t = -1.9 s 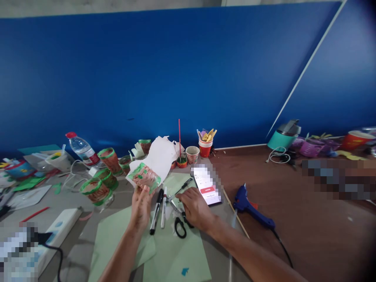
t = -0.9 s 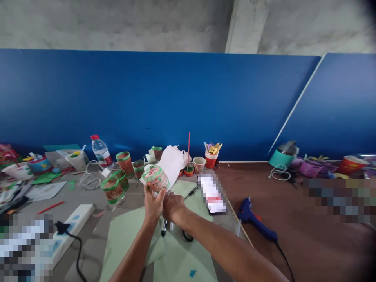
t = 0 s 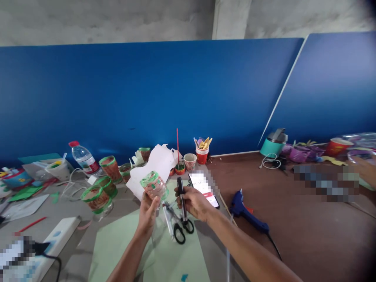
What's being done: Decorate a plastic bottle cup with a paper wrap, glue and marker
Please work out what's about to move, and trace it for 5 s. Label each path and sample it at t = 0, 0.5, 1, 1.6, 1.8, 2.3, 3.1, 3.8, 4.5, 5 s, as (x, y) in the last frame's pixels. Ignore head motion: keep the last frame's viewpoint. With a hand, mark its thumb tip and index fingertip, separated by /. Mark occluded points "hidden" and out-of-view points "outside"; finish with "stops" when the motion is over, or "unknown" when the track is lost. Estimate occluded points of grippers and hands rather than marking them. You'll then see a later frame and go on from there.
plastic bottle cup with green and brown paper wrap: (154, 186) (156, 188) (149, 186) (150, 186) (149, 186) (148, 184) (170, 192) stops
black and silver marker: (182, 199) (180, 210) (171, 232) (168, 239) (168, 242) (172, 239) (200, 206) (190, 207) (188, 208) (189, 205)
left hand: (157, 194)/(154, 188) (153, 199)/(159, 188) (139, 192)/(155, 189) (143, 189)/(160, 191) (141, 190)/(160, 193) (135, 187)/(152, 189) (169, 198)/(170, 194) (173, 203)/(170, 193) stops
right hand: (181, 197)/(177, 192) (175, 203)/(174, 204) (166, 219)/(161, 227) (163, 225)/(158, 241) (164, 236)/(160, 242) (169, 232)/(167, 245) (198, 192)/(185, 192) (186, 208)/(183, 195) (183, 211)/(179, 200) (185, 207)/(182, 196)

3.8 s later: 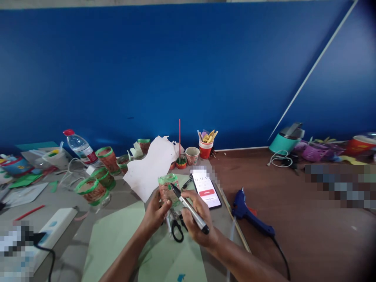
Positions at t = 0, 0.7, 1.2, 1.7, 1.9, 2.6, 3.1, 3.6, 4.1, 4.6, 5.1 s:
right hand: (185, 210)/(182, 195) (182, 212)/(178, 200) (184, 207)/(181, 196) (185, 207)/(182, 196) (185, 209)/(182, 197) (182, 212)/(177, 201) (184, 207)/(181, 196) (185, 205)/(182, 195) (182, 211)/(178, 199) (184, 209)/(180, 197) (185, 205)/(182, 195)

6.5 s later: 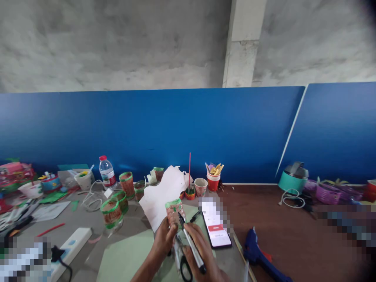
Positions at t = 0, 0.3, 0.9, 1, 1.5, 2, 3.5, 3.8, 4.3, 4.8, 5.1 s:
black and silver marker: (192, 243) (191, 242) (190, 244) (190, 243) (190, 243) (192, 241) (197, 232) (197, 231) (198, 231) (197, 231) (200, 229)
right hand: (189, 247)/(186, 226) (189, 247)/(186, 227) (188, 248)/(184, 227) (187, 248)/(185, 228) (188, 247)/(186, 228) (188, 246)/(186, 226) (193, 234)/(189, 221) (194, 231)/(189, 220) (194, 230)/(190, 219) (193, 230)/(189, 220) (196, 228)/(192, 218)

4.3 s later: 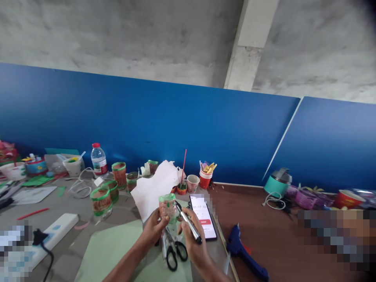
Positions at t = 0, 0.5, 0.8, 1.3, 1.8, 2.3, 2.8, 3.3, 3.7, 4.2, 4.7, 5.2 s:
black and silver marker: (188, 222) (187, 223) (189, 221) (190, 220) (189, 222) (187, 224) (186, 225) (188, 222) (185, 226) (187, 224) (184, 227) (183, 229)
right hand: (184, 222)/(181, 212) (184, 221)/(180, 212) (186, 220)/(183, 210) (186, 218)/(183, 211) (185, 222)/(182, 212) (184, 223)/(181, 212) (183, 223)/(181, 212) (185, 221)/(183, 211) (182, 228)/(179, 214) (183, 226)/(181, 212) (180, 229)/(178, 214) (181, 229)/(178, 215)

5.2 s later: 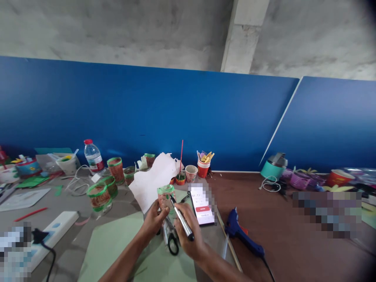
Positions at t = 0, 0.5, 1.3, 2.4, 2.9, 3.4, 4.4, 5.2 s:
black and silver marker: (182, 218) (185, 214) (185, 214) (185, 216) (186, 215) (185, 214) (184, 214) (187, 213)
right hand: (179, 218)/(176, 205) (181, 216)/(178, 203) (181, 216)/(179, 203) (181, 217)/(177, 204) (181, 216)/(178, 202) (181, 218)/(179, 201) (180, 217)/(176, 203) (184, 210)/(179, 205)

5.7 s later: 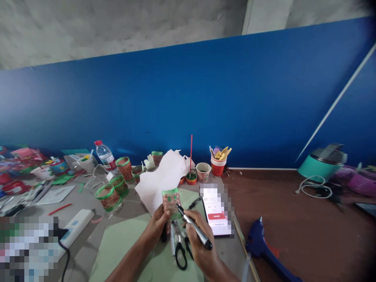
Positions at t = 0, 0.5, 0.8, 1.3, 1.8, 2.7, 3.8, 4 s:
right hand: (190, 224)/(184, 215) (190, 225)/(185, 214) (185, 232)/(179, 220) (185, 229)/(179, 219) (190, 223)/(185, 215) stops

